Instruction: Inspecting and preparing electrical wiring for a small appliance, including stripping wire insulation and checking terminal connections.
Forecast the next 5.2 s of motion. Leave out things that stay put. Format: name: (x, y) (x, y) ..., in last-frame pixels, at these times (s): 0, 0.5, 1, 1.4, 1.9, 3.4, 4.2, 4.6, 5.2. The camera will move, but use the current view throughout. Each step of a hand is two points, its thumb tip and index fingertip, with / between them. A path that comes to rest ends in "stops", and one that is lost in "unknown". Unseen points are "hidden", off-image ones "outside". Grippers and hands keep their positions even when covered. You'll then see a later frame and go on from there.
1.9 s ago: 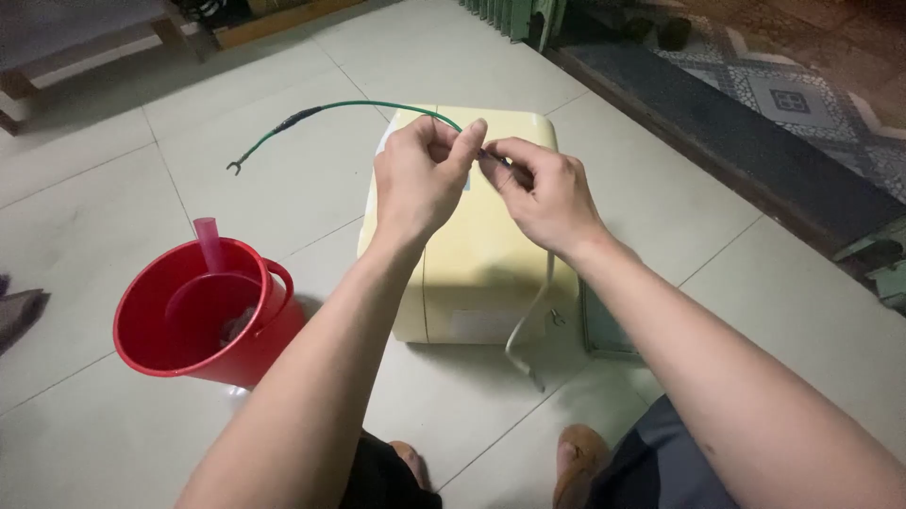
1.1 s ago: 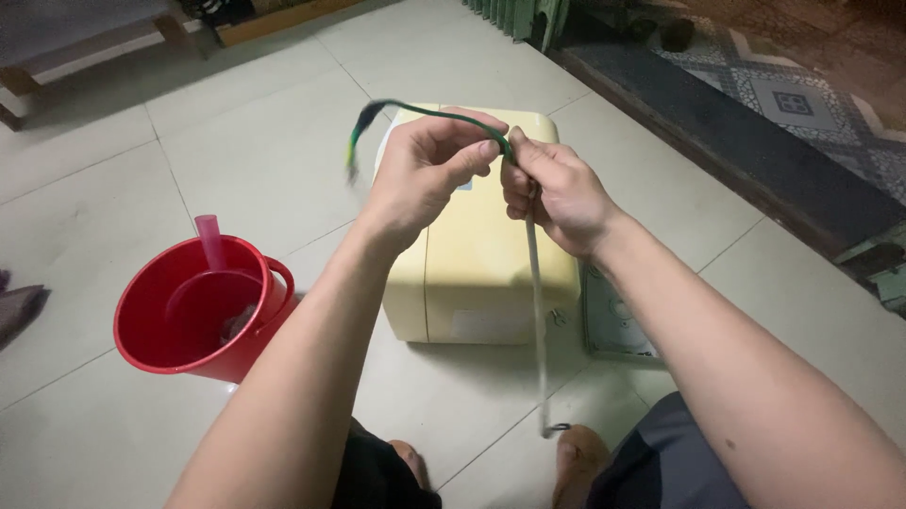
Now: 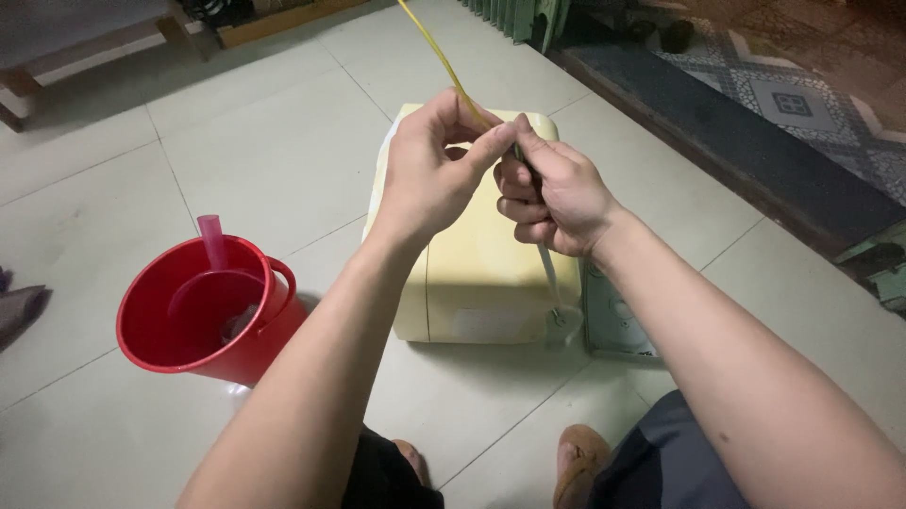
white cable with green-yellow ground wire: (521, 158) (506, 157) (512, 157) (511, 158) (514, 154) (521, 160) (517, 155) (511, 159) (503, 167)
left hand: (513, 127)/(485, 145) (495, 131)/(492, 123) (507, 148)/(510, 133) (503, 150)/(500, 144) (505, 149)/(500, 142) (495, 133)/(507, 103) (512, 156)/(512, 137) (515, 165)/(512, 146) (501, 154)/(497, 159)
right hand: (522, 110)/(532, 175) (505, 132)/(514, 185) (514, 129)/(533, 182) (513, 132)/(525, 186) (520, 127)/(514, 177) (507, 132)/(538, 177) (518, 163)/(527, 198) (511, 165)/(531, 207) (509, 161)/(507, 181)

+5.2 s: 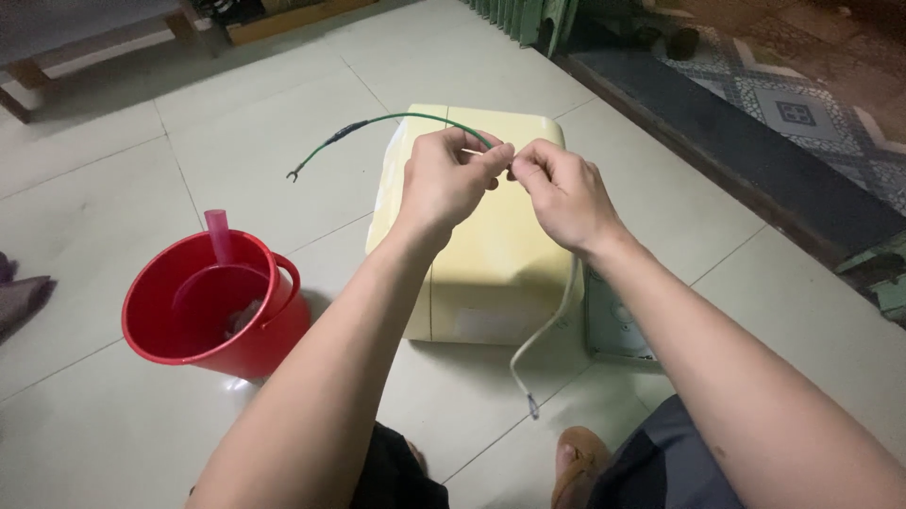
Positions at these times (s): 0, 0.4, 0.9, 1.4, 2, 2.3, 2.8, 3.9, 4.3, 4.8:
white cable with green-yellow ground wire: (511, 167) (500, 163) (521, 158) (531, 166) (524, 155) (523, 156) (524, 151) (529, 171) (525, 167) (526, 179)
left hand: (510, 154)/(505, 158) (494, 147)/(491, 162) (507, 143)/(504, 143) (513, 136)/(504, 119) (510, 129)/(499, 116) (504, 152)/(509, 123) (516, 140)/(509, 136) (499, 152)/(500, 145) (499, 167)/(507, 146) (515, 176)/(508, 163)
right hand: (517, 161)/(515, 181) (513, 157)/(513, 179) (519, 147)/(532, 171) (525, 134)/(524, 173) (525, 130)/(539, 176) (525, 125)/(539, 169) (528, 127)/(546, 172) (521, 152)/(527, 187) (521, 156)/(553, 181) (520, 177)/(542, 191)

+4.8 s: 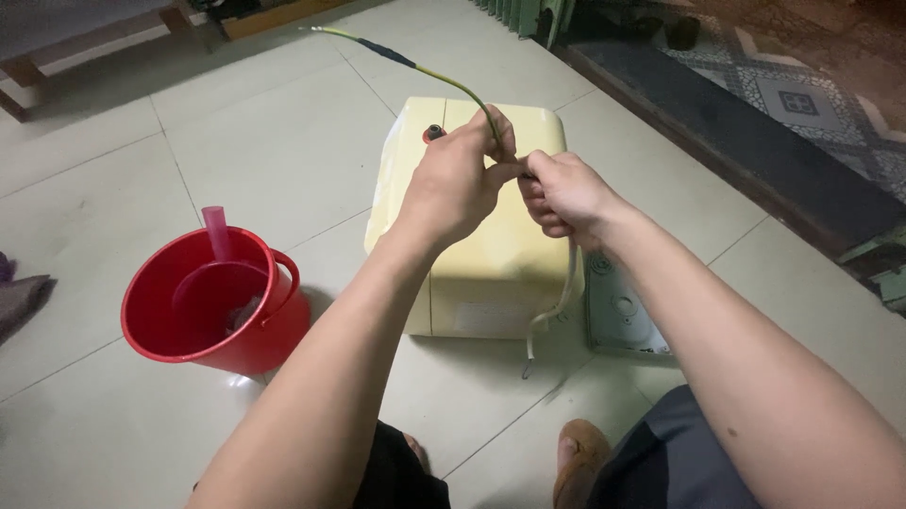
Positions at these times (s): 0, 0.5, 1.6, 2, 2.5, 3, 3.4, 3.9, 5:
white cable with green-yellow ground wire: (525, 173) (529, 177) (512, 171) (498, 180) (495, 177) (500, 186) (505, 197) (503, 184) (497, 181)
left hand: (513, 170)/(507, 157) (529, 187)/(527, 169) (495, 162)/(485, 147) (491, 164)/(492, 147) (488, 157)/(484, 145) (490, 164)/(490, 150) (485, 166)/(483, 151) (481, 156)/(477, 145) (478, 150)/(472, 139)
right hand: (518, 171)/(541, 185) (517, 171)/(539, 185) (505, 175)/(492, 173) (497, 182)/(492, 188) (492, 184)/(493, 199) (495, 192)/(496, 210) (477, 215)/(493, 212) (490, 180)/(506, 202) (485, 157)/(495, 199)

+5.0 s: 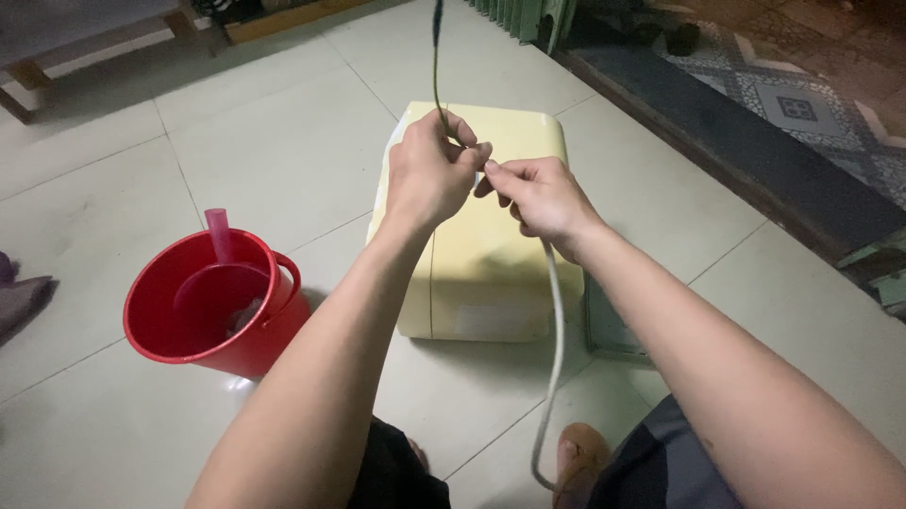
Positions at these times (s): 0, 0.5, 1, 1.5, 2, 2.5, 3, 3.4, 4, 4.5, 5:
white cable with green-yellow ground wire: (498, 184) (516, 202) (530, 201) (529, 208) (524, 211) (531, 206) (540, 196) (546, 195) (540, 200) (499, 217) (388, 243)
left hand: (479, 153)/(473, 143) (484, 159)/(480, 149) (506, 174)/(507, 167) (494, 158)/(492, 151) (493, 156)/(478, 143) (503, 153)/(507, 161) (502, 126)/(521, 156) (513, 120)/(537, 155) (488, 103)/(510, 139) (460, 90)/(475, 133) (394, 148)/(399, 170)
right hand: (486, 160)/(496, 202) (493, 166)/(496, 199) (514, 188)/(516, 197) (497, 170)/(502, 195) (499, 176)/(497, 201) (507, 167)/(500, 190) (521, 166)/(515, 178) (529, 161)/(522, 174) (510, 159)/(512, 182) (486, 191)/(476, 218) (526, 260)/(525, 243)

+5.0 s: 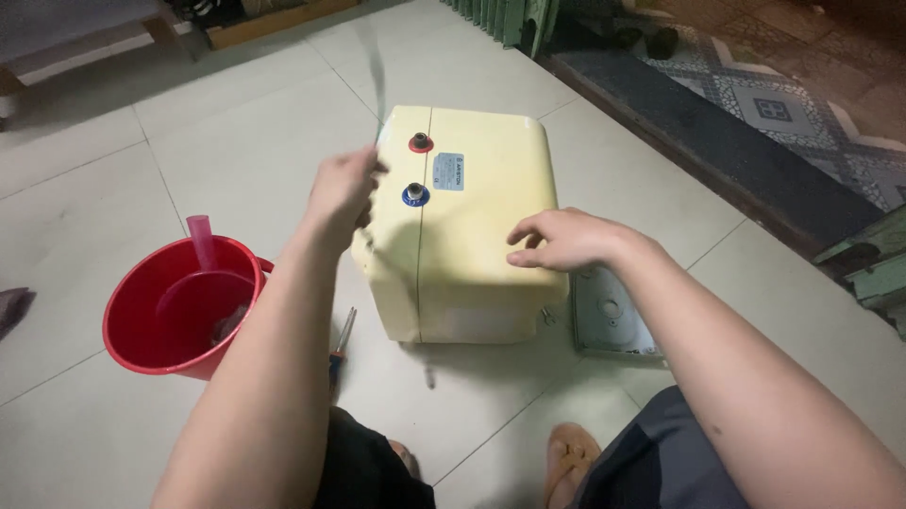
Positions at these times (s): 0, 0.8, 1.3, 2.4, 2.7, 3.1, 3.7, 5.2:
white cable with green-yellow ground wire: (374, 246) (348, 291) (369, 295) (265, 332) (266, 334) (268, 330) (294, 311) (327, 316)
left hand: (378, 152)/(383, 173) (361, 216)/(365, 240) (383, 207)/(386, 240) (286, 265)/(310, 254) (279, 265)/(306, 251) (289, 266)/(315, 255) (332, 256)/(351, 247) (356, 242)/(359, 245)
right hand: (511, 261)/(510, 244) (518, 259)/(531, 217) (515, 293)/(521, 200) (512, 305)/(563, 246) (513, 302)/(559, 247) (511, 304)/(559, 248) (515, 301)/(559, 245) (512, 272)/(556, 235)

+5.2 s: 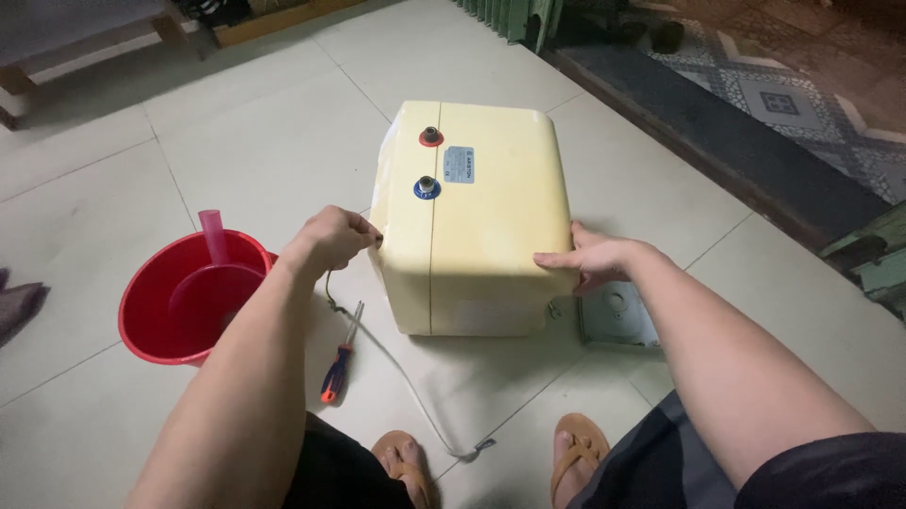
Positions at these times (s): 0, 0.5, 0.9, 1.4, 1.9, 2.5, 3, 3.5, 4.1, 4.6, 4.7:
white cable with green-yellow ground wire: (340, 308) (341, 300) (348, 318) (344, 322) (345, 322) (330, 310) (332, 309) (329, 300) (317, 290) (320, 306) (320, 312)
left hand: (368, 235)/(370, 238) (381, 246)/(378, 242) (360, 262)/(379, 243) (364, 254)/(369, 258) (364, 249)/(366, 255) (354, 244)/(359, 256) (363, 254)/(365, 253) (364, 248)/(367, 248) (367, 247)/(367, 244) (363, 246)/(353, 252) (366, 244)/(351, 255)

